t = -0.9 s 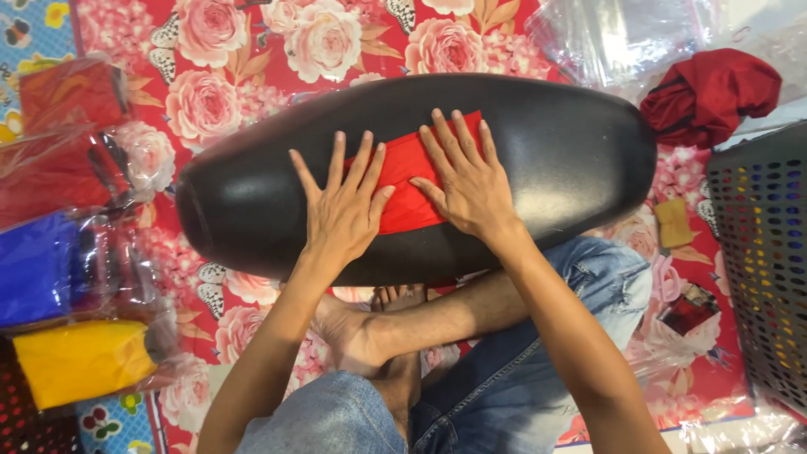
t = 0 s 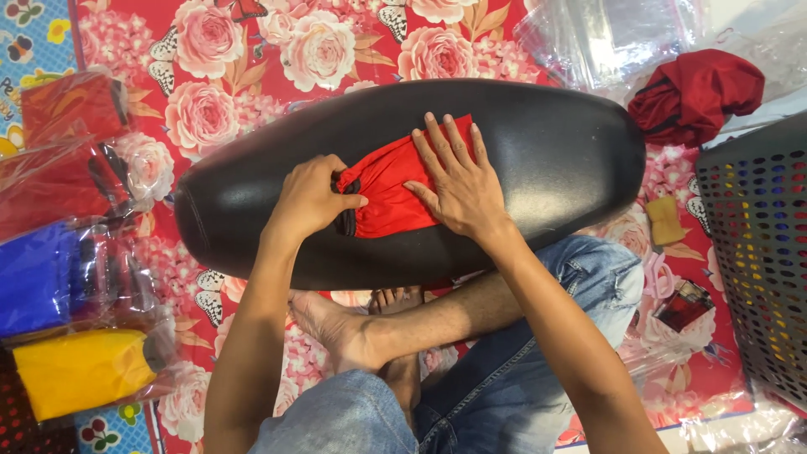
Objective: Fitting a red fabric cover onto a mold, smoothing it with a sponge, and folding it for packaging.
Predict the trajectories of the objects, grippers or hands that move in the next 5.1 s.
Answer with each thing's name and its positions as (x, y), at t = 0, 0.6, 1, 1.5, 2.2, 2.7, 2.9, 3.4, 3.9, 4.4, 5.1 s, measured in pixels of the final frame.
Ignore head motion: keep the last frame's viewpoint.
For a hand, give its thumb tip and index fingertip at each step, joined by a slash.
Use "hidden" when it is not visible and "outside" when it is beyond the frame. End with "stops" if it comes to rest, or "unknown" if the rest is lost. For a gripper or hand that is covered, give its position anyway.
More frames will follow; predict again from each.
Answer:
folded red fabric cover with black elastic trim: (403, 183) (408, 154) (400, 172) (409, 177) (406, 172) (403, 169) (410, 169) (405, 167) (403, 166) (401, 170) (395, 169)
left hand: (366, 204)/(346, 179) (427, 215)/(441, 210) (434, 242)/(448, 230) (355, 122)/(351, 108) (345, 123)/(337, 135) (335, 115)/(328, 132) (363, 134)/(365, 118) (456, 234)/(471, 190) (459, 244)/(462, 209) (461, 240)/(445, 207) (461, 235)/(442, 217)
right hand: (405, 183)/(414, 134) (464, 198)/(426, 175) (443, 198)/(431, 210) (427, 213)/(439, 201) (431, 204)/(434, 193) (462, 193)/(469, 196) (462, 194)/(468, 196) (473, 198)/(477, 191) (436, 194)/(434, 177) (364, 184)/(349, 150) (336, 162)/(322, 126)

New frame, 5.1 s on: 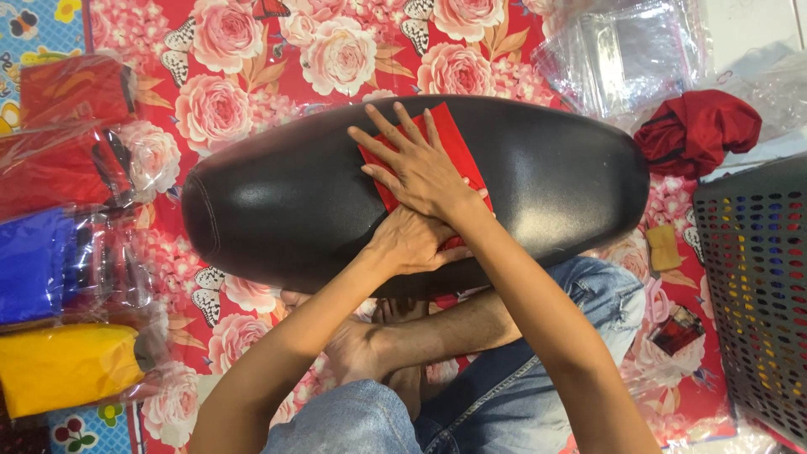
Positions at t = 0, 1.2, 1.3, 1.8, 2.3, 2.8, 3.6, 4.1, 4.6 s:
left hand: (487, 249)/(466, 230) (474, 252)/(493, 215) (473, 252)/(494, 214) (477, 249)/(498, 211) (479, 252)/(499, 213) (479, 251)/(500, 212) (478, 250)/(499, 212) (451, 216)/(456, 193) (302, 95)/(290, 61)
right hand: (365, 167)/(353, 131) (501, 79)/(500, 52) (561, 89)/(554, 66) (610, 100)/(613, 98) (592, 93)/(612, 99) (576, 96)/(597, 96) (572, 89)/(581, 88) (611, 87)/(614, 81) (560, 135)/(576, 125)

